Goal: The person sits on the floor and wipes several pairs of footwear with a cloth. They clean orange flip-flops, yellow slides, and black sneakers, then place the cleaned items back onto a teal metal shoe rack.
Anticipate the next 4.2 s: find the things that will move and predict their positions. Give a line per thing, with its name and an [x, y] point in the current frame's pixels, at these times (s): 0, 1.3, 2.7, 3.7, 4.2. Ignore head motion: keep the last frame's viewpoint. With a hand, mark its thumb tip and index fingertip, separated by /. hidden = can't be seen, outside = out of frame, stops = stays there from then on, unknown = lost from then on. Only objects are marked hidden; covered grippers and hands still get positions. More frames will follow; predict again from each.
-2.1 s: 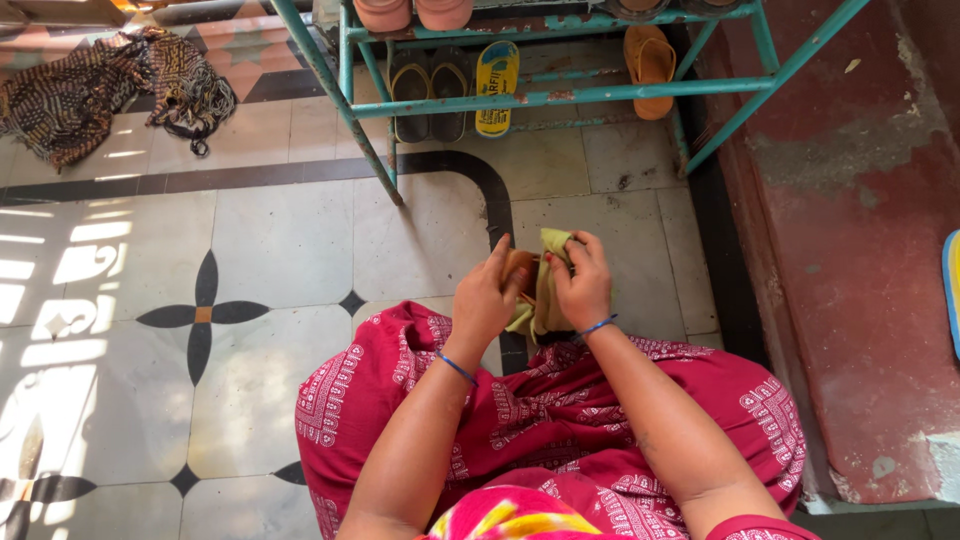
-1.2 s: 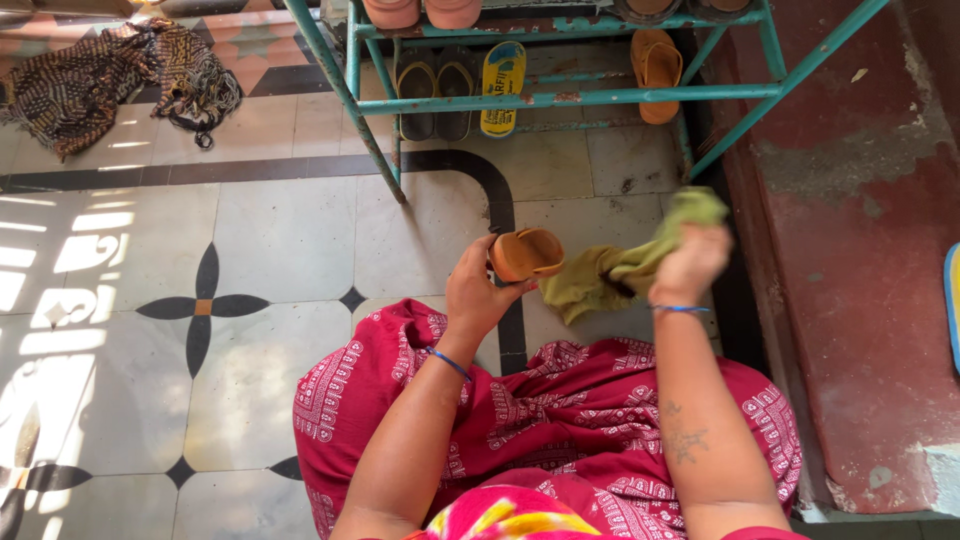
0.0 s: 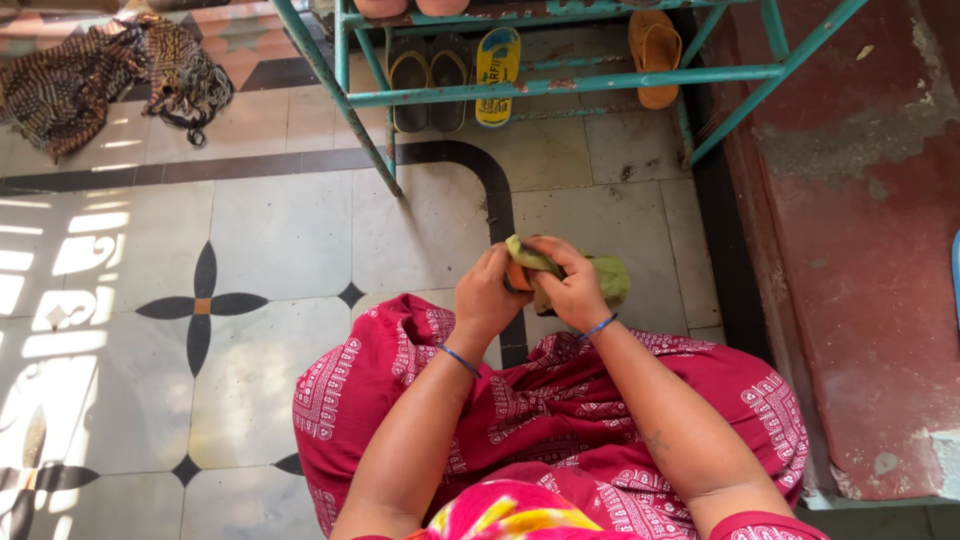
orange flip-flop: [518, 274] [524, 262] [529, 262] [523, 258] [532, 260]
green cloth with black cuff: [588, 279] [576, 287] [576, 298] [607, 292] [608, 286]
right hand: [540, 274]/[531, 247] [557, 270]/[549, 257] [580, 272]/[578, 256] [554, 260]/[549, 245] [554, 272]/[551, 258]

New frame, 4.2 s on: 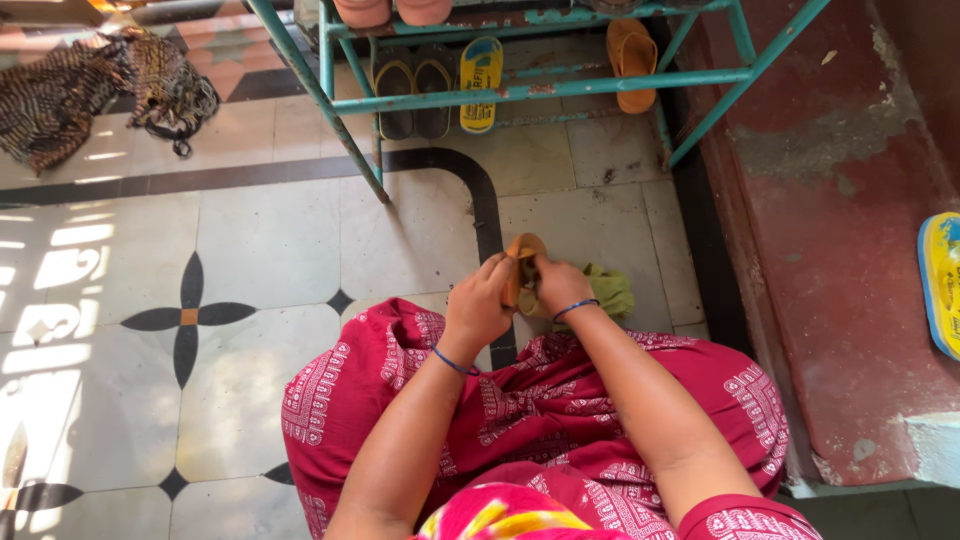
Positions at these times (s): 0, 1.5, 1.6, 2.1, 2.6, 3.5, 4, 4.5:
orange flip-flop: [519, 264] [502, 258] [510, 243] [521, 245] [537, 239] [540, 238] [507, 209] [650, 165]
green cloth with black cuff: [594, 289] [564, 291] [564, 288] [562, 280] [577, 272] [581, 259] [558, 269] [548, 284]
left hand: [513, 309]/[511, 257] [505, 261]/[475, 258] [495, 252]/[473, 256] [488, 250]/[486, 261] [484, 253]/[494, 261] [486, 253]/[502, 261] [469, 248]/[488, 247] [487, 247]/[488, 244]
right hand: [541, 277]/[538, 263] [544, 260]/[540, 240] [544, 256]/[539, 235] [587, 234]/[582, 212] [606, 219]/[606, 201] [613, 210]/[613, 193] [577, 231]/[598, 215] [622, 238]/[643, 223]

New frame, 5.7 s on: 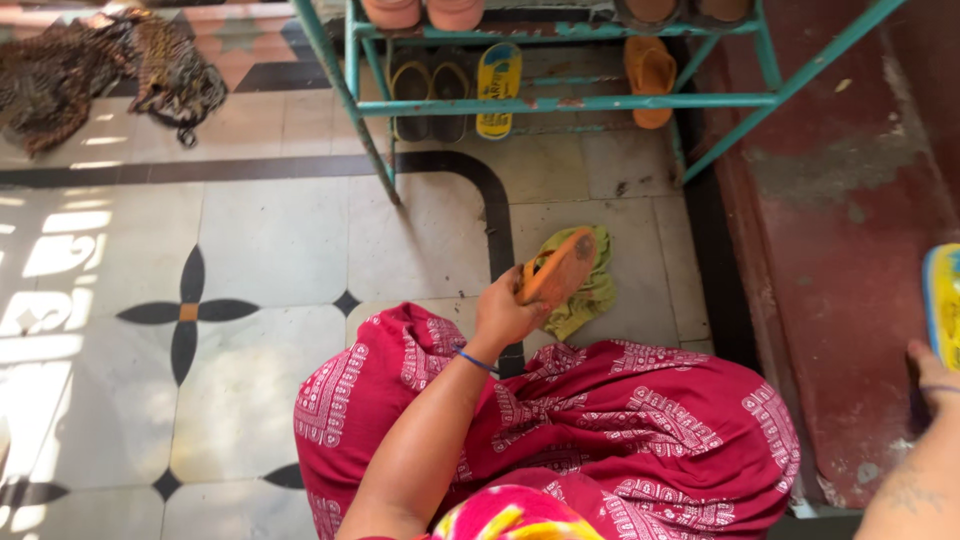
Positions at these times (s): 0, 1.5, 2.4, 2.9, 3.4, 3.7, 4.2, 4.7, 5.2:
orange flip-flop: [558, 270] [526, 271] [535, 280] [542, 269] [542, 267] [543, 265] [505, 250] [468, 232] [541, 262]
green cloth with black cuff: [579, 293] [579, 293] [579, 293] [579, 293] [579, 293] [579, 293] [602, 247] [575, 281] [616, 212]
yellow and blue flip-flop: hidden [568, 230] [568, 234] [616, 209] [652, 222] [673, 259] stops
left hand: [544, 304]/[516, 261] [525, 283]/[489, 247] [527, 291]/[500, 254] [528, 298]/[507, 256] [529, 295]/[503, 258] [529, 288]/[505, 256] [482, 252]/[489, 253] [448, 242]/[451, 243] [521, 281]/[508, 275]

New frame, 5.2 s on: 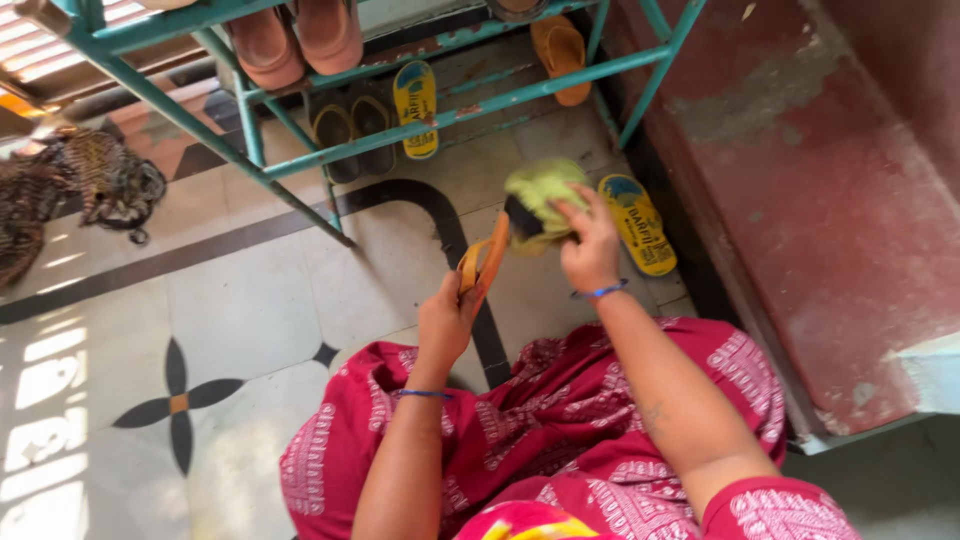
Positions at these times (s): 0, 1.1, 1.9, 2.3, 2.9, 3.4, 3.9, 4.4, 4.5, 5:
orange flip-flop: [485, 267] [455, 218] [529, 82] [515, 71] [524, 82] stops
green cloth with black cuff: [543, 202] [528, 278] [528, 278] [528, 278] [528, 278] [528, 278] [528, 278] [528, 278] [528, 278] [517, 274]
yellow and blue flip-flop: [638, 225] [638, 225] [638, 225] [638, 225] [638, 225] [602, 198] [620, 249] [518, 226] [503, 232] [453, 238]
left hand: [481, 286]/[468, 283] [467, 266]/[451, 255] [466, 261]/[449, 256] [470, 264]/[455, 259] [472, 266]/[456, 259] [471, 270]/[444, 253] [504, 291]/[482, 261] [476, 279]/[469, 276] [460, 276]/[461, 277] [421, 277]/[423, 280]
right hand: [571, 238]/[556, 205] [512, 256]/[517, 238] [563, 96]/[570, 98] [517, 113]/[551, 95] [463, 140]/[472, 122] [580, 211]/[591, 192] [621, 237]/[635, 227] [529, 237]/[533, 227] [521, 243]/[529, 226] [523, 265]/[535, 250]

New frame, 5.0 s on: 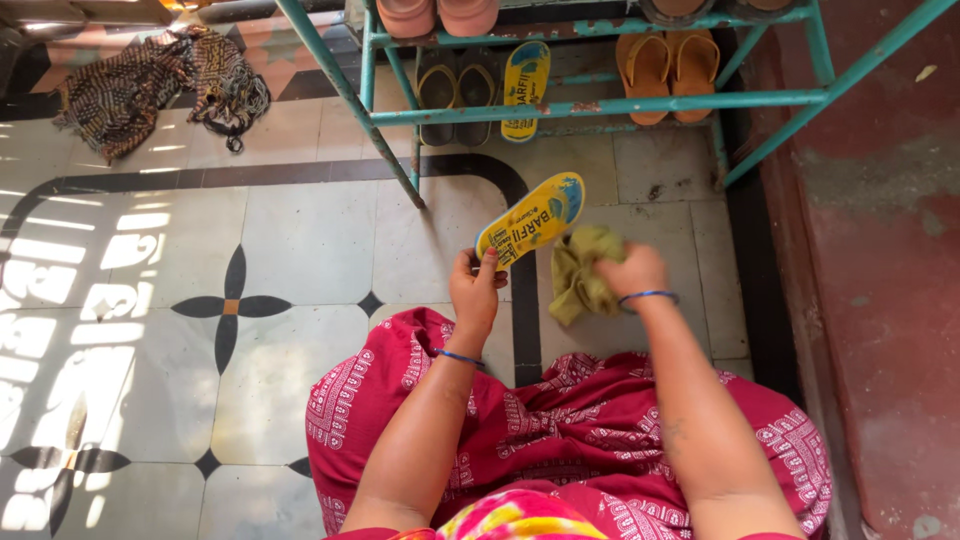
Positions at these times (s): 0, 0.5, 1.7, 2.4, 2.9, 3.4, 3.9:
green cloth with black cuff: [583, 273] [573, 266] [579, 247] [565, 246] [570, 249] [561, 243] [576, 278]
yellow and blue flip-flop: [531, 219] [536, 263] [543, 266] [552, 276] [548, 279] [550, 280] [542, 286]
left hand: [493, 250]/[492, 253] [534, 276]/[527, 261] [544, 302]/[533, 252] [548, 315]/[553, 269] [553, 309]/[547, 261] [551, 315]/[554, 266] [545, 311]/[551, 263]
right hand: [596, 265]/[611, 253] [568, 254]/[591, 219] [561, 283]/[555, 260] [564, 278]/[576, 266] [567, 276]/[566, 262] [566, 284]/[571, 274] [597, 263]/[588, 260]

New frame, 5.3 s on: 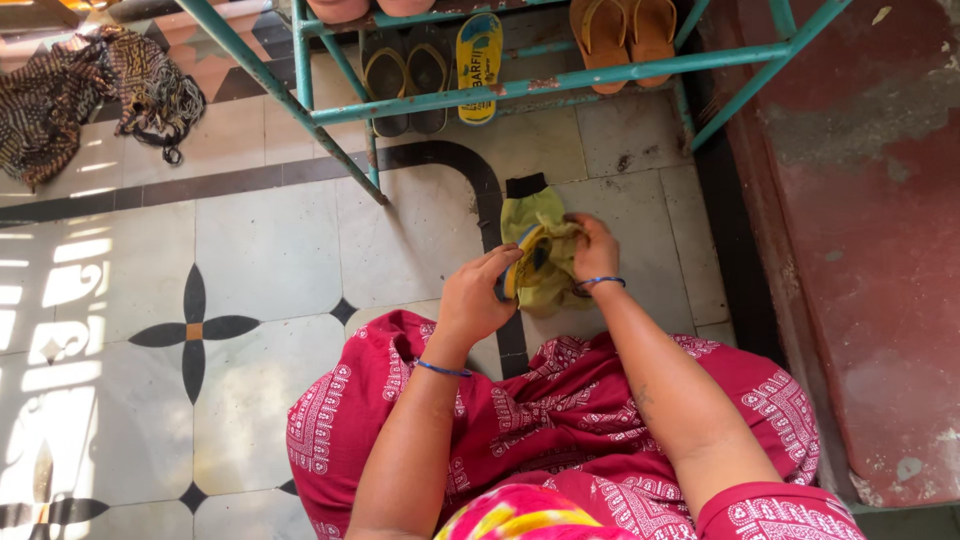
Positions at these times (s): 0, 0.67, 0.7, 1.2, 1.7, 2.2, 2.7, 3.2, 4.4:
green cloth with black cuff: [546, 247] [540, 246] [538, 241] [539, 235] [546, 260] [546, 252] [545, 273] stops
yellow and blue flip-flop: [521, 261] [517, 264] [517, 267] [519, 259] [511, 252] [506, 255] [495, 260] [504, 262] [508, 264]
left hand: [510, 297]/[520, 251] [516, 300]/[517, 252] [515, 300]/[517, 251] [518, 296]/[500, 245] [512, 284]/[482, 240] [504, 267]/[464, 243] [499, 266]/[460, 241] [495, 270]/[465, 234] [500, 275]/[471, 237]
right hand: [579, 239]/[564, 218] [568, 238]/[561, 215] [564, 244]/[556, 220] [559, 260]/[554, 247] [543, 279]/[535, 262] [561, 246]/[557, 227] [541, 276]/[528, 264] [544, 267]/[535, 251] [552, 265]/[546, 249]

